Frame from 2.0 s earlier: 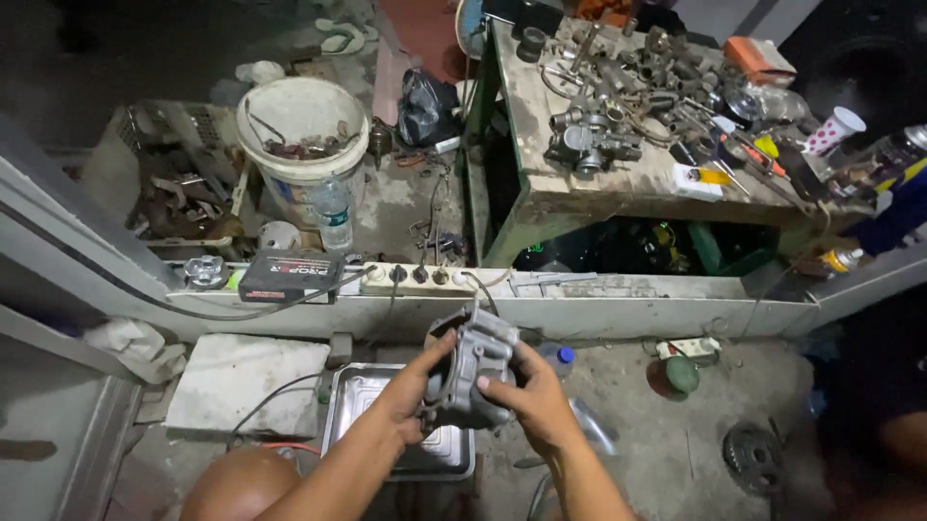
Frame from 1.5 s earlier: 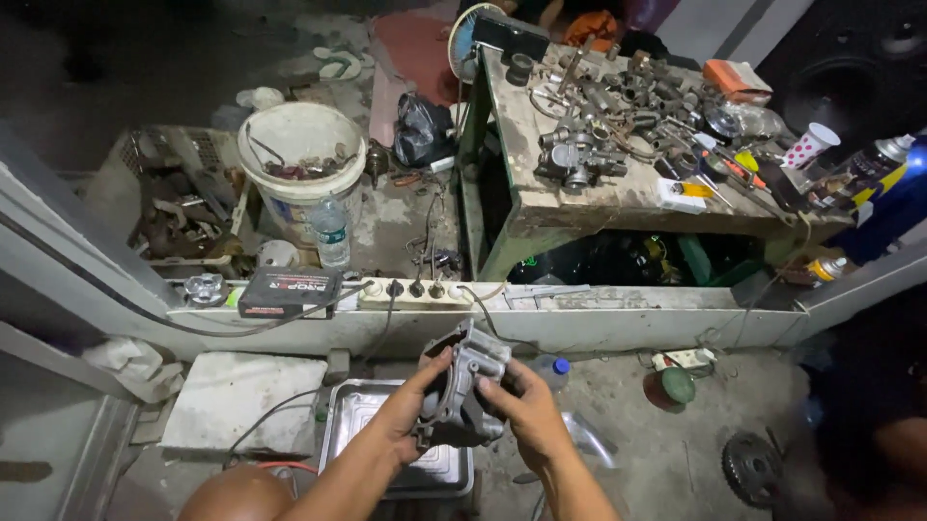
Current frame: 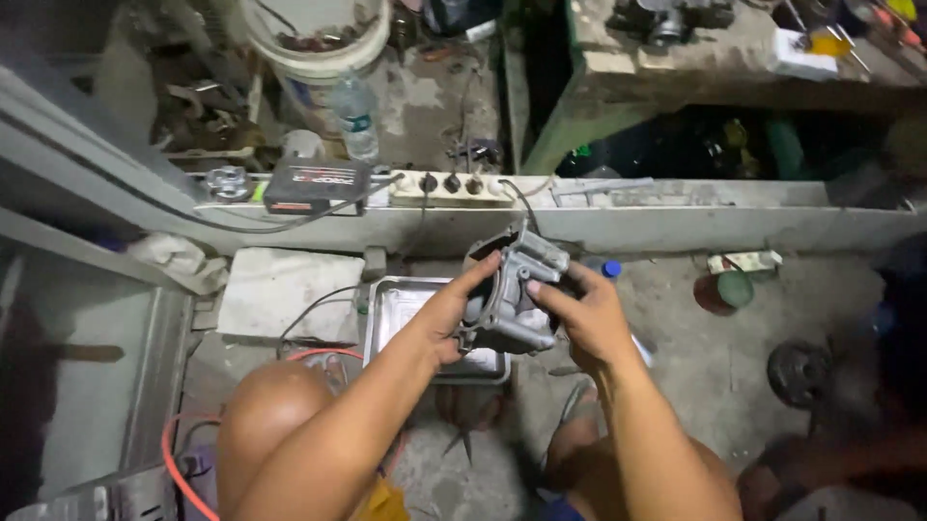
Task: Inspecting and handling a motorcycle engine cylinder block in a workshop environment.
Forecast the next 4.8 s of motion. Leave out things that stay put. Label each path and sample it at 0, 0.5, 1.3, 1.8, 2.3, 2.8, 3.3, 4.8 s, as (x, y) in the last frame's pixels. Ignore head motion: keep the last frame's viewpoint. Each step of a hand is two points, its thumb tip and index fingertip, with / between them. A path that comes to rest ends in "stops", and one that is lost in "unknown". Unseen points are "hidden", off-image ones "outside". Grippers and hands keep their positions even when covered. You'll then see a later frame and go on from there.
dark gray sandpaper piece: (558, 291) (552, 302) (552, 298) (544, 308) (561, 295) (554, 316) (564, 312) (554, 313)
left hand: (512, 251)/(523, 280) (505, 241)/(525, 267) (506, 246)/(526, 279) (504, 251)/(520, 275) (510, 252)/(527, 276) (503, 253)/(509, 270) (496, 265)/(495, 265) (510, 257)/(505, 262)
right hand: (514, 288)/(530, 268) (517, 301)/(535, 262) (519, 297)/(537, 260) (515, 313)/(534, 266) (527, 288)/(541, 263) (526, 337)/(536, 277) (535, 321)/(541, 284) (520, 337)/(532, 274)

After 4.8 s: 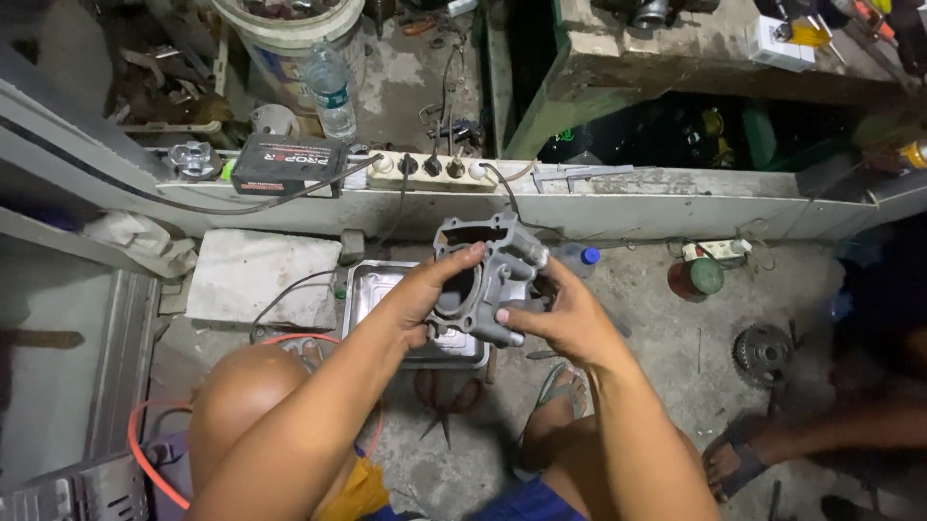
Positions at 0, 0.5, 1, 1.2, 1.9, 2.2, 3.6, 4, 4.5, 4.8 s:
dark gray sandpaper piece: (533, 302) (538, 305) (527, 304) (527, 305) (532, 299) (531, 301) (544, 294) (542, 302) (533, 301) (550, 273)
left hand: (490, 248)/(485, 251) (490, 251)/(479, 255) (494, 250)/(486, 254) (496, 246)/(490, 260) (500, 241)/(491, 256) (489, 250)/(476, 254) (500, 252)/(506, 271) (478, 256)/(471, 260) (493, 258)/(474, 246) (456, 259)/(446, 253)
right hand: (499, 327)/(512, 263) (509, 332)/(517, 268) (495, 328)/(509, 268) (499, 329)/(517, 265) (507, 327)/(523, 263) (503, 328)/(521, 257) (515, 310)/(533, 274) (512, 331)/(520, 269) (499, 317)/(516, 305) (514, 279)/(522, 282)

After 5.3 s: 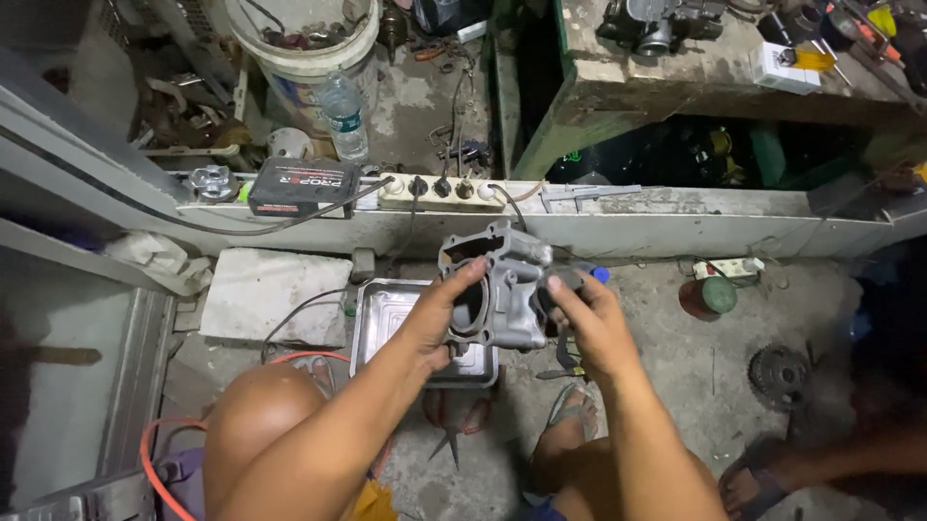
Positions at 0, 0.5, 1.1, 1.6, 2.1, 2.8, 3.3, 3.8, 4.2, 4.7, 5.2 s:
silver engine cylinder block: (495, 285) (494, 290) (501, 310) (501, 295) (501, 301) (481, 285) (478, 281) (471, 291) (462, 305) (457, 313) (453, 302)
dark gray sandpaper piece: (562, 287) (584, 287) (559, 298) (553, 275) (554, 279) (541, 276) (527, 285) (529, 290) (519, 322) (537, 329) (527, 325)
left hand: (474, 265)/(472, 265) (474, 260)/(470, 270) (511, 267)/(493, 291) (511, 237)/(497, 270) (508, 253)/(506, 286) (469, 260)/(461, 278) (486, 226)/(467, 262) (470, 245)/(469, 264) (470, 279)/(461, 278) (497, 297)/(447, 277) (470, 289)/(437, 270)
right hand: (550, 276)/(550, 290) (566, 286)/(576, 274) (533, 319)/(559, 270) (526, 283)/(527, 282) (528, 295)/(537, 287) (520, 308)/(513, 287) (508, 327)/(498, 279) (505, 361)/(501, 291) (494, 367)/(488, 304) (511, 354)/(504, 310) (523, 359)/(497, 307)

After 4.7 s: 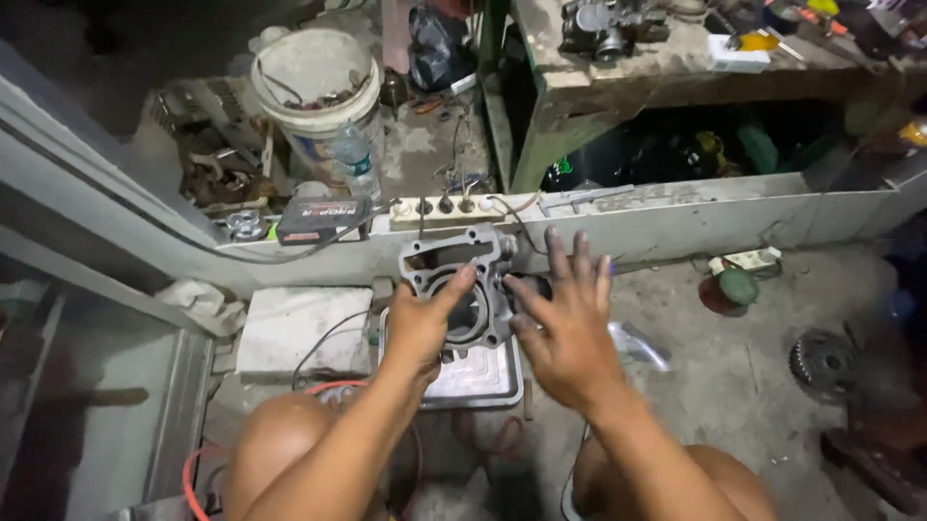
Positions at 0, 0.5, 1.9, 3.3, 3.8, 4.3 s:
silver engine cylinder block: (458, 289) (456, 286) (435, 269) (451, 266) (453, 277) (478, 293)
dark gray sandpaper piece: (530, 291) (518, 284) (507, 258) (517, 282) (575, 263) (556, 267)
left hand: (488, 262)/(448, 264) (468, 268)/(439, 262) (453, 234)/(423, 239) (414, 239)/(445, 241) (393, 264)/(473, 244) (415, 285)/(505, 268)
right hand: (508, 314)/(499, 280) (518, 313)/(491, 273) (490, 287)/(481, 245) (513, 282)/(515, 259) (582, 259)/(592, 237) (541, 275)/(547, 261)

